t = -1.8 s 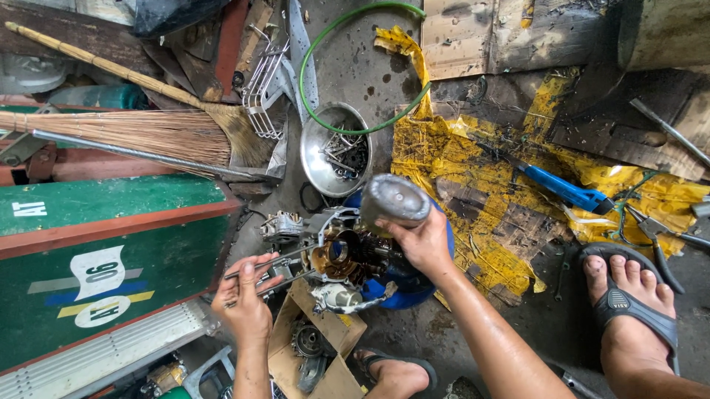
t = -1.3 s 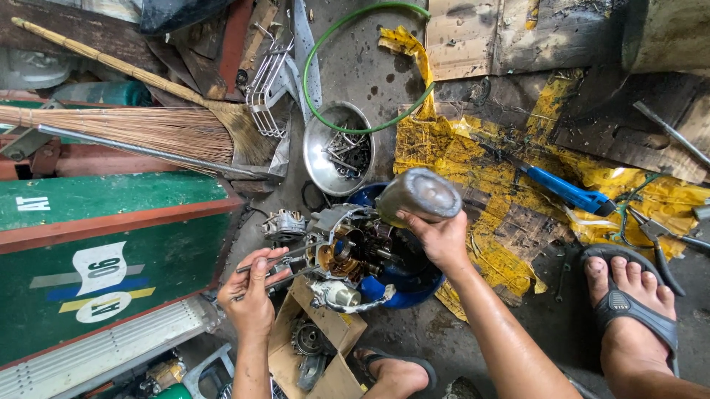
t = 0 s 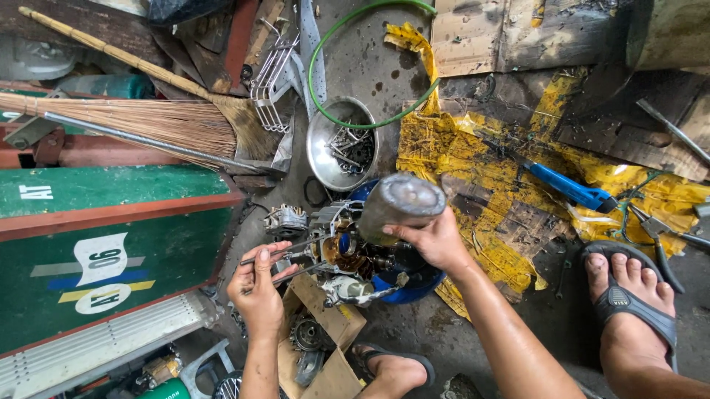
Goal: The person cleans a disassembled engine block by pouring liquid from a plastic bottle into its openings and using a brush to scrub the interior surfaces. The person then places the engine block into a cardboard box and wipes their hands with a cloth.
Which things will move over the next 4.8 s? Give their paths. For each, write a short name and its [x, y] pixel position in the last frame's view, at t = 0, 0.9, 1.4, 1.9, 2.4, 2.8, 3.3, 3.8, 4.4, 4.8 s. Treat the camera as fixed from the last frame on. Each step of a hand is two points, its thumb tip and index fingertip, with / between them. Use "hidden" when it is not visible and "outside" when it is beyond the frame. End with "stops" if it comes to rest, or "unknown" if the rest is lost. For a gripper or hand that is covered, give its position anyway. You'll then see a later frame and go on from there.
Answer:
translucent plastic bottle: [399, 207] [406, 211] [394, 210] [398, 194] [372, 225] [354, 224] [386, 194] [393, 191] [354, 224] [366, 208]
metal engine block with long studs: [352, 254] [354, 253] [353, 254] [346, 250] [327, 255] [324, 250] [342, 231] [347, 230] [326, 243] [343, 235]
left hand: [263, 252]/[275, 246] [260, 248]/[272, 245] [266, 251]/[276, 244] [273, 270]/[267, 267] [290, 263]/[259, 246] [299, 273]/[283, 253] [289, 280]/[255, 242] stops
right hand: [387, 231]/[399, 188] [404, 239]/[402, 201] [385, 241]/[390, 194] [389, 226]/[408, 176] [367, 250]/[379, 223] [362, 243]/[377, 222] [383, 228]/[389, 192] [391, 218]/[401, 186] [346, 263]/[351, 218] [383, 230]/[378, 201]

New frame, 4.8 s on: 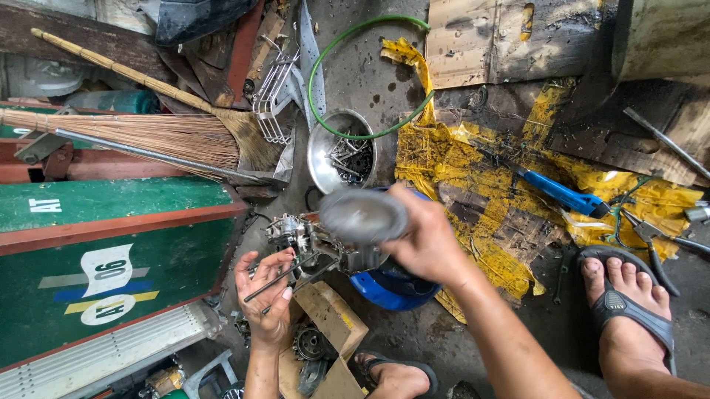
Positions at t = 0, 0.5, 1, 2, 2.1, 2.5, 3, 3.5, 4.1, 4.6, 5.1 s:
translucent plastic bottle: [363, 217] [399, 193] [384, 202] [291, 282] [292, 276] [299, 270] [352, 226] [369, 222] stops
metal engine block with long studs: [342, 245] [344, 240] [361, 252] [372, 229] [372, 227] [370, 228] [356, 260] [352, 256] [349, 253] stops
left hand: [287, 295]/[257, 253] [283, 301]/[249, 271] [280, 304]/[263, 290] [286, 304]/[285, 299] [284, 307]/[278, 284] [282, 306]/[277, 298] [271, 306]/[257, 294] [269, 307]/[255, 295] [269, 310]/[255, 297] stops
right hand: [380, 239]/[374, 211] [387, 220]/[397, 185] [372, 237]/[380, 186] [329, 302]/[325, 273] [330, 300]/[327, 269] [326, 301]/[329, 266] [354, 261]/[349, 214] [357, 251]/[366, 212] [355, 243]/[363, 220] [356, 232]/[367, 216] [356, 234]/[367, 206]

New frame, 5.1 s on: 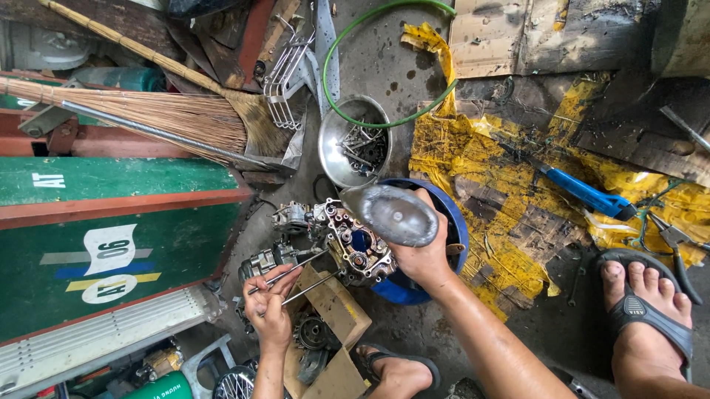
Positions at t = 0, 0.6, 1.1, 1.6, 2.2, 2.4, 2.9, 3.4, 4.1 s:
translucent plastic bottle: [390, 214] [383, 214] [390, 202] [399, 199] [387, 203] [390, 206] [392, 207] [389, 218] [402, 198]
metal engine block with long studs: [357, 242] [360, 244] [374, 246] [386, 247] [384, 247] [384, 250] [384, 250] [375, 251] [367, 241]
left hand: [279, 301]/[265, 288] [281, 301]/[268, 288] [290, 301]/[276, 292] [303, 301]/[298, 293] [305, 303]/[298, 292] [305, 302]/[296, 289] [303, 299]/[297, 288] [288, 294]/[277, 283] [283, 292]/[270, 280]
right hand: [373, 226]/[386, 198] [375, 225]/[380, 204] [385, 214]/[399, 200] [397, 216]/[414, 203] [406, 240]/[395, 196] [400, 243]/[395, 193] [399, 242]/[394, 194] [394, 254]/[385, 206] [380, 223]/[399, 187]

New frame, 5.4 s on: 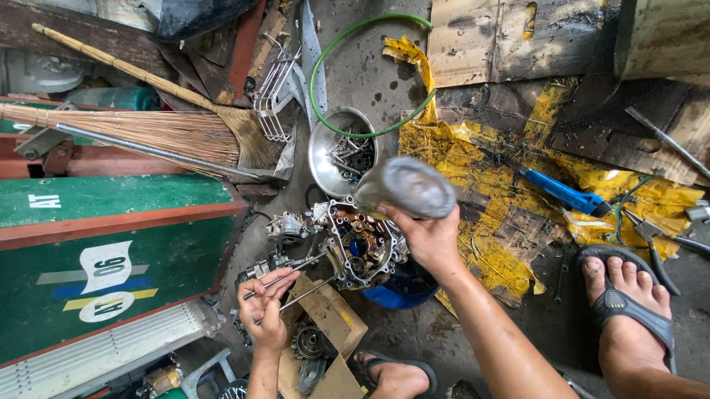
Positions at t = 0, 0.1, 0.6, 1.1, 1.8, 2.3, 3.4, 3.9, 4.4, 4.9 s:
translucent plastic bottle: [404, 190] [400, 187] [424, 178] [435, 175] [414, 187] [416, 190] [408, 196] [407, 199] [422, 178] [415, 174]
metal engine block with long studs: [361, 243] [360, 242] [361, 242] [365, 240] [359, 241] [353, 238] [347, 242] [346, 243] [355, 240] [371, 251]
left hand: [276, 304]/[262, 293] [276, 303]/[262, 292] [272, 302]/[261, 290] [273, 302]/[265, 289] [271, 299]/[264, 285] [269, 296]/[258, 284] [265, 287]/[257, 286] [267, 286]/[259, 285] [273, 299]/[259, 290] [287, 305]/[273, 314]
right hand: [383, 211]/[403, 179] [383, 209]/[398, 176] [405, 200]/[420, 165] [417, 191]/[436, 167] [403, 208]/[416, 173] [410, 211]/[416, 178] [399, 219]/[405, 180] [398, 223]/[400, 188] [408, 202]/[422, 165] [396, 206]/[412, 161]

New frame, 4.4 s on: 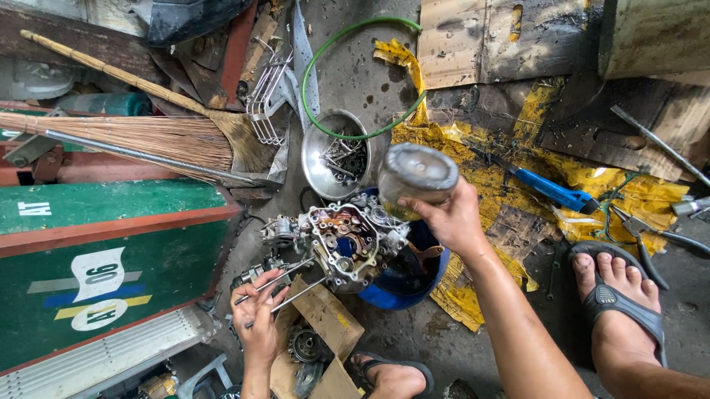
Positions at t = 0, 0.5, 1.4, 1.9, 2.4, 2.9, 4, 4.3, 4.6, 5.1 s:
translucent plastic bottle: [415, 180] [408, 175] [372, 191] [374, 184] [371, 187] [380, 187] [384, 191] [354, 227] [364, 217] [398, 192]
metal engine block with long studs: [351, 242] [367, 252] [363, 257] [365, 255] [364, 256] [366, 256] [362, 257] [357, 272] [366, 268] [359, 246]
left hand: [270, 303]/[255, 294] [284, 308]/[270, 317] [283, 312]/[268, 326] [282, 312]/[268, 328] [282, 314]/[267, 329] [281, 313]/[265, 328] [285, 310]/[267, 318] [287, 311]/[273, 325] [298, 313]/[289, 316] [289, 299]/[274, 293]
right hand: [402, 203]/[415, 166] [390, 207]/[404, 162] [367, 230]/[371, 175] [370, 216]/[378, 170] [372, 216]/[377, 175] [375, 220]/[378, 177] [362, 222]/[380, 168] [346, 259]/[349, 213] [354, 257]/[353, 209] [379, 222]/[405, 175]

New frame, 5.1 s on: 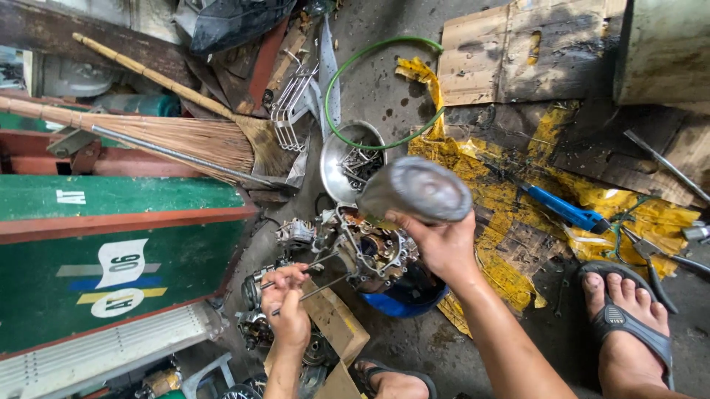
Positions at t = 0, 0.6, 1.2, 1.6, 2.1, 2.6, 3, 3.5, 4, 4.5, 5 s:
translucent plastic bottle: [413, 192] [398, 200] [446, 167] [409, 195] [393, 221] [407, 205] [396, 215] [384, 223] [372, 234] [382, 231] [380, 238]
metal engine block with long studs: [369, 246] [367, 251] [360, 259] [367, 269] [364, 269] [365, 269] [366, 270] [363, 276] [360, 278] [360, 270] [359, 272]
left hand: [299, 293]/[285, 286] [296, 299]/[280, 293] [309, 287]/[297, 282] [265, 276]/[272, 267] [259, 279]/[267, 271] [259, 277]/[265, 272] [263, 276]/[268, 270] [263, 274]/[269, 267] [259, 273]/[264, 267] [253, 269]/[257, 262] [256, 268]/[261, 264]
right hand: [393, 219]/[420, 176] [381, 226]/[397, 184] [424, 196]/[441, 165] [389, 219]/[410, 180] [374, 238]/[389, 210] [392, 225]/[402, 198] [376, 232]/[390, 203] [370, 246]/[379, 204] [360, 259]/[364, 219] [382, 257]/[382, 222] [376, 261]/[376, 222]

